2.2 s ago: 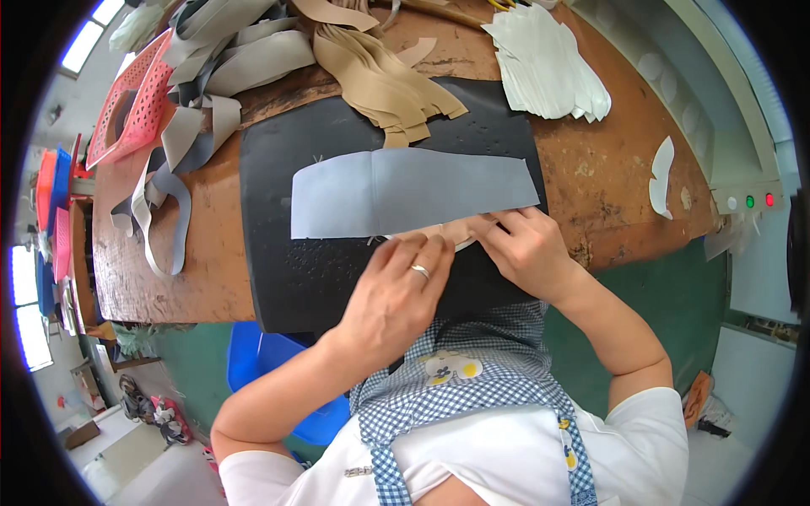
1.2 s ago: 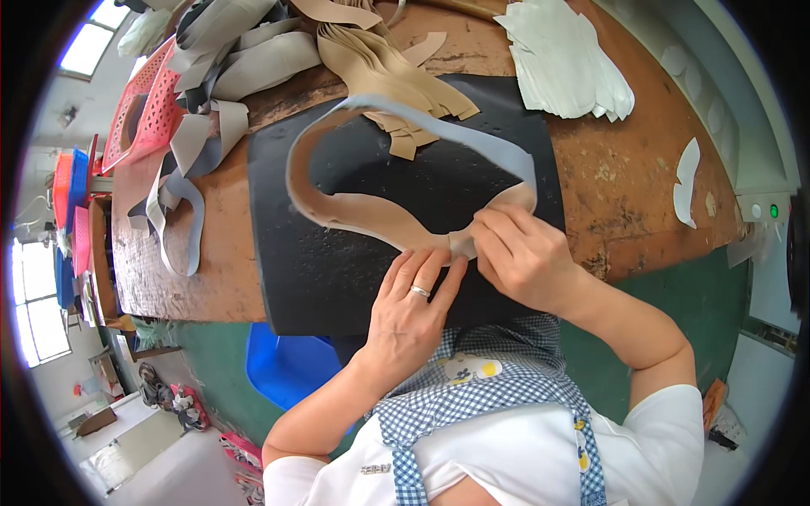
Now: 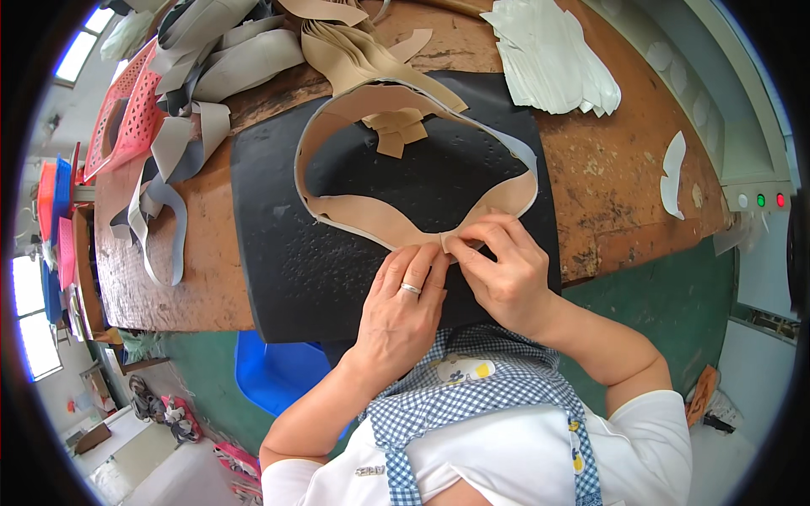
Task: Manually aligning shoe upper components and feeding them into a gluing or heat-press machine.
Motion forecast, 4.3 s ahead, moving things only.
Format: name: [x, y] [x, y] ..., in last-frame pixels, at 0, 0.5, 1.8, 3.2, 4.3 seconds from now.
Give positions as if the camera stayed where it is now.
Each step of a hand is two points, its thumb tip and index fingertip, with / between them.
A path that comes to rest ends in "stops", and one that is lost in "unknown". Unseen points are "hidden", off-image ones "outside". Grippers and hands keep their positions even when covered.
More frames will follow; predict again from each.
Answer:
blue shoe upper loop with tan lining: [415, 168] [419, 168] [445, 158] [486, 279] [435, 282]
left hand: [435, 295]/[444, 256] [435, 302]/[441, 258] [474, 284]/[484, 230] [415, 212]/[406, 191] [396, 228]/[396, 212]
right hand: [468, 257]/[455, 237] [466, 259]/[452, 238] [525, 248]/[506, 219] [495, 210]/[499, 206] [414, 206]/[417, 214]

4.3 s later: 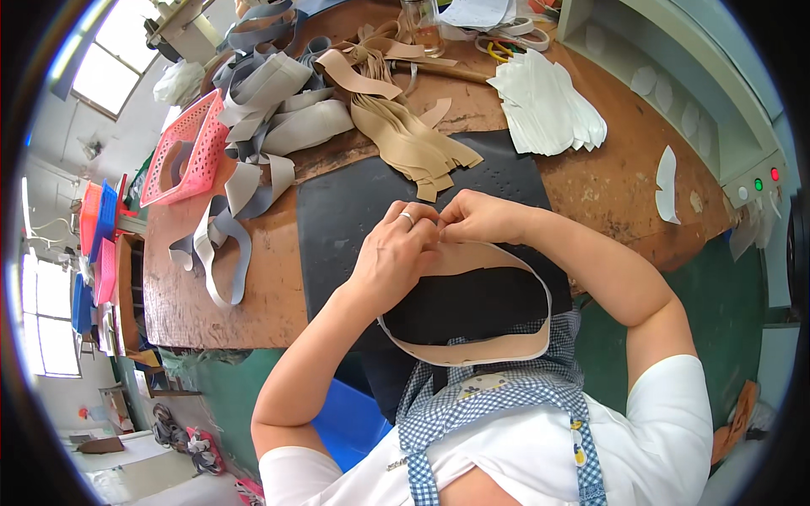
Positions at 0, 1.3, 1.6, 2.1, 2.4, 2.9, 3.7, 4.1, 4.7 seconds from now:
blue shoe upper loop with tan lining: [464, 300] [449, 297] [444, 303] [452, 251] [441, 232] [455, 245] [453, 263] [473, 256] [466, 269]
left hand: [432, 257]/[432, 243] [399, 258]/[394, 244] [391, 267]/[392, 254] [355, 241]/[354, 240] [351, 246]/[350, 238] [362, 280]/[360, 278] [352, 279]/[346, 274] [406, 261]/[388, 216] [403, 274]/[413, 246]
right hand: [446, 240]/[448, 248] [440, 244]/[452, 242] [416, 261]/[427, 255] [391, 221]/[409, 213] [381, 220]/[383, 214] [384, 318]/[372, 269] [485, 335]/[496, 266] [507, 327]/[498, 268] [513, 219]/[509, 225]

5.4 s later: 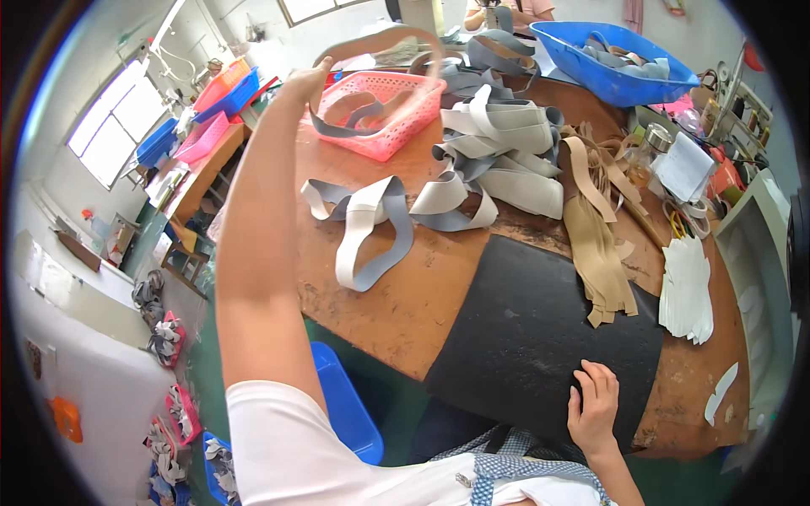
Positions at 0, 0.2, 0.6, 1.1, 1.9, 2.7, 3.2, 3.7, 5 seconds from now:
blue shoe upper loop with tan lining: [377, 73] [370, 106] stops
gray shoe upper loop with off-white backing: [453, 202] [453, 202] [445, 201] [437, 233] [464, 324] [515, 293] [454, 300] [460, 288] [470, 296]
left hand: [332, 59]/[313, 80] [412, 121]/[389, 98] [489, 215]/[473, 196] [446, 253]/[436, 243] [444, 239]/[449, 257] [417, 302]/[426, 306] [408, 333]/[413, 326] [391, 315]/[399, 306] [652, 356]/[669, 350]
right hand: [575, 393]/[578, 377] [575, 394]/[577, 378] [573, 389]/[575, 373] [483, 220]/[465, 186] [504, 298]/[481, 309] [588, 227]/[580, 243] [457, 222]/[457, 221] [513, 234]/[508, 226] [715, 411]/[720, 406]

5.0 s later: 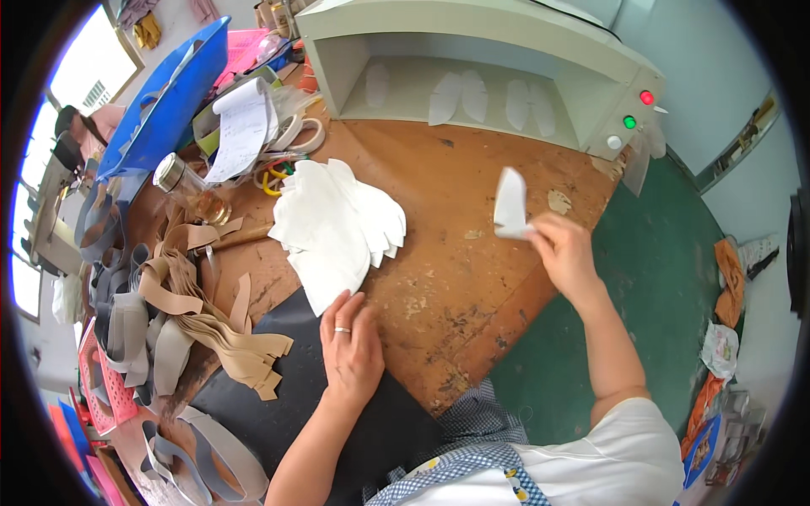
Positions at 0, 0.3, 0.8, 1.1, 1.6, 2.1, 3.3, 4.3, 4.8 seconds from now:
white notched heel stiffener: [510, 206] [421, 67] [412, 72] [416, 79] stops
white notched heel stiffener: [377, 86] [377, 86] [377, 86] [377, 86] [369, 80] [368, 82] outside [301, 477] [256, 486]
left hand: [366, 327]/[369, 307] [364, 327]/[367, 315] [377, 332]/[376, 318] [384, 331]/[381, 317] [386, 331]/[382, 316] [386, 333]/[381, 319] [348, 477]/[334, 459] [284, 497]/[249, 482] [245, 473]/[251, 462]
right hand: [529, 239]/[529, 229] [416, 91]/[419, 90] [391, 85]/[391, 84] [376, 102]/[376, 101] [380, 94]/[378, 91] [382, 100]/[380, 101] [339, 459]/[333, 456] [304, 449]/[296, 441] [270, 472]/[254, 453]

